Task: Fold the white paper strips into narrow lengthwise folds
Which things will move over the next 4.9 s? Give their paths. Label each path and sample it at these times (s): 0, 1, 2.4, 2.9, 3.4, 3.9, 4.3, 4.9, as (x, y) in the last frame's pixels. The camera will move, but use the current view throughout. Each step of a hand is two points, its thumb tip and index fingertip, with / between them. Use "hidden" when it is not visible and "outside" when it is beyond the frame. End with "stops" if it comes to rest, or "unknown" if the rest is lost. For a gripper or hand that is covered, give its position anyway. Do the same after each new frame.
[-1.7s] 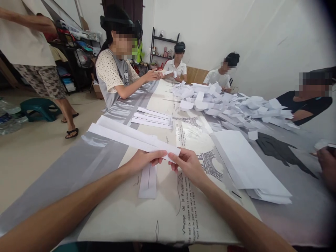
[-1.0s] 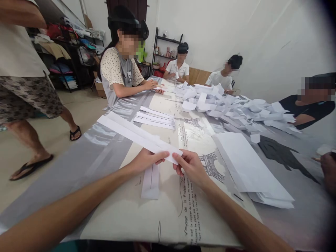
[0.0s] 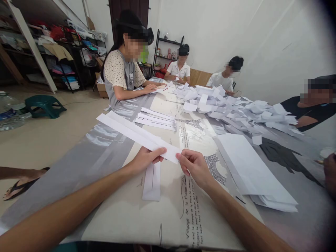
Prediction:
folded white paper strip: (139, 137) (122, 176) (185, 189) (180, 178) (181, 179) (181, 178) (183, 177) (180, 172)
left hand: (167, 149)/(159, 159) (160, 146)/(162, 147) (170, 144)/(168, 154) (166, 139)/(166, 152) (164, 138)/(162, 135) (162, 136)/(157, 140) (163, 138)/(163, 144) (171, 148)/(169, 157)
right hand: (177, 154)/(185, 166) (186, 147)/(184, 156) (173, 162)/(165, 146) (172, 157)/(168, 165) (171, 160)/(171, 171) (171, 161)/(171, 175) (174, 156)/(170, 172) (172, 158)/(173, 176)

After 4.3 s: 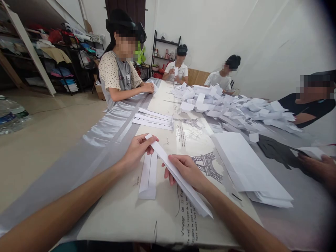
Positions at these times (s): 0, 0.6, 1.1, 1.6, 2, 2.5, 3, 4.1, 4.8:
folded white paper strip: (177, 175) (175, 170) (175, 169) (170, 165) (169, 164) (167, 160) (164, 157) (156, 149) (153, 145)
left hand: (158, 137)/(158, 143) (166, 147)/(164, 156) (165, 146)/(162, 155) (167, 153)/(162, 162) (166, 153)/(161, 160) (164, 150)/(158, 158) (165, 156)/(161, 160) (169, 161)/(166, 167) (169, 162)/(165, 169)
right hand: (168, 155)/(165, 171) (166, 156)/(168, 174) (167, 160)/(165, 170) (165, 163)/(167, 173) (165, 165)/(166, 172) (167, 166)/(166, 171) (167, 166)/(166, 175) (168, 167)/(169, 180) (168, 169)/(167, 183)

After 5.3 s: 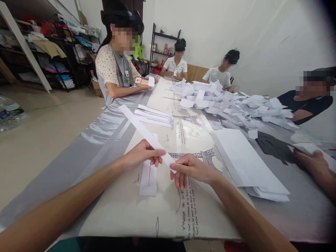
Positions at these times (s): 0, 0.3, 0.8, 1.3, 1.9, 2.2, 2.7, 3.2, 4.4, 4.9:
folded white paper strip: (149, 138) (147, 137) (148, 137) (146, 137) (149, 134) (154, 139) (157, 140) (153, 132) (164, 167) (164, 167)
left hand: (168, 153)/(162, 162) (168, 153)/(161, 162) (167, 152)/(161, 160) (165, 151)/(159, 159) (160, 136)/(154, 153) (162, 143)/(157, 158) (170, 147)/(162, 168) (168, 148)/(159, 169) (160, 152)/(162, 146) (160, 154)/(161, 149)
right hand: (171, 167)/(173, 181) (170, 169)/(173, 181) (170, 166)/(172, 178) (170, 161)/(184, 174) (174, 156)/(189, 167) (170, 158)/(184, 168) (168, 158)/(166, 145) (168, 159)/(166, 152) (166, 170)/(162, 160) (166, 188)/(159, 164)

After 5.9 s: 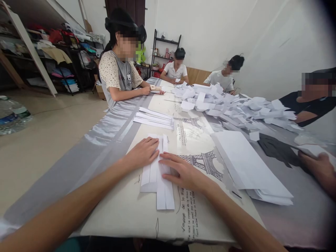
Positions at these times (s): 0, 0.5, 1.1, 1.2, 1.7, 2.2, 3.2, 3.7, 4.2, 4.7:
folded white paper strip: (164, 172) (165, 170) (166, 170) (166, 169) (166, 169) (166, 169) (165, 161) stops
right hand: (164, 176)/(158, 163) (164, 169)/(159, 154) (162, 166)/(159, 150) (162, 165)/(159, 150) (164, 166)/(159, 151) (165, 169)/(158, 157) (168, 191)/(167, 196) (164, 194)/(163, 198) (161, 191)/(163, 194) (161, 188)/(162, 190)

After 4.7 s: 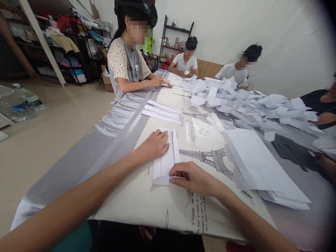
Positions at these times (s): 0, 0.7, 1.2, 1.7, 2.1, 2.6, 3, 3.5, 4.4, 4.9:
right hand: (171, 181)/(172, 183) (172, 184)/(173, 188) (172, 184)/(173, 188) (172, 183)/(175, 188) (171, 180)/(173, 185) (172, 180)/(175, 181) (186, 202)/(171, 186) (171, 201)/(165, 182) (161, 205)/(163, 182) (184, 183)/(169, 180)

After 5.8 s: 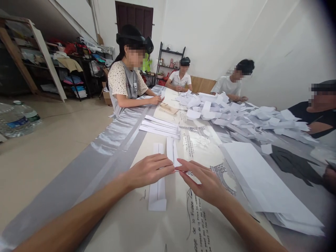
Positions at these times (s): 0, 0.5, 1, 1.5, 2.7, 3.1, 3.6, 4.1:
folded white paper strip: (172, 152) (174, 152) (174, 153) (175, 154) (169, 151) (164, 140) stops
left hand: (171, 170)/(172, 172) (174, 173)/(179, 174) (172, 173)/(175, 176) (172, 173)/(174, 176) (160, 152)/(164, 147) (144, 145)/(150, 134) (147, 150)/(154, 145) (159, 157)/(164, 158)
right hand: (184, 173)/(178, 162) (185, 173)/(180, 175) (183, 173)/(179, 176) (186, 174)/(182, 177) (200, 167)/(194, 165) (204, 152)/(205, 140) (235, 161)/(232, 151) unknown

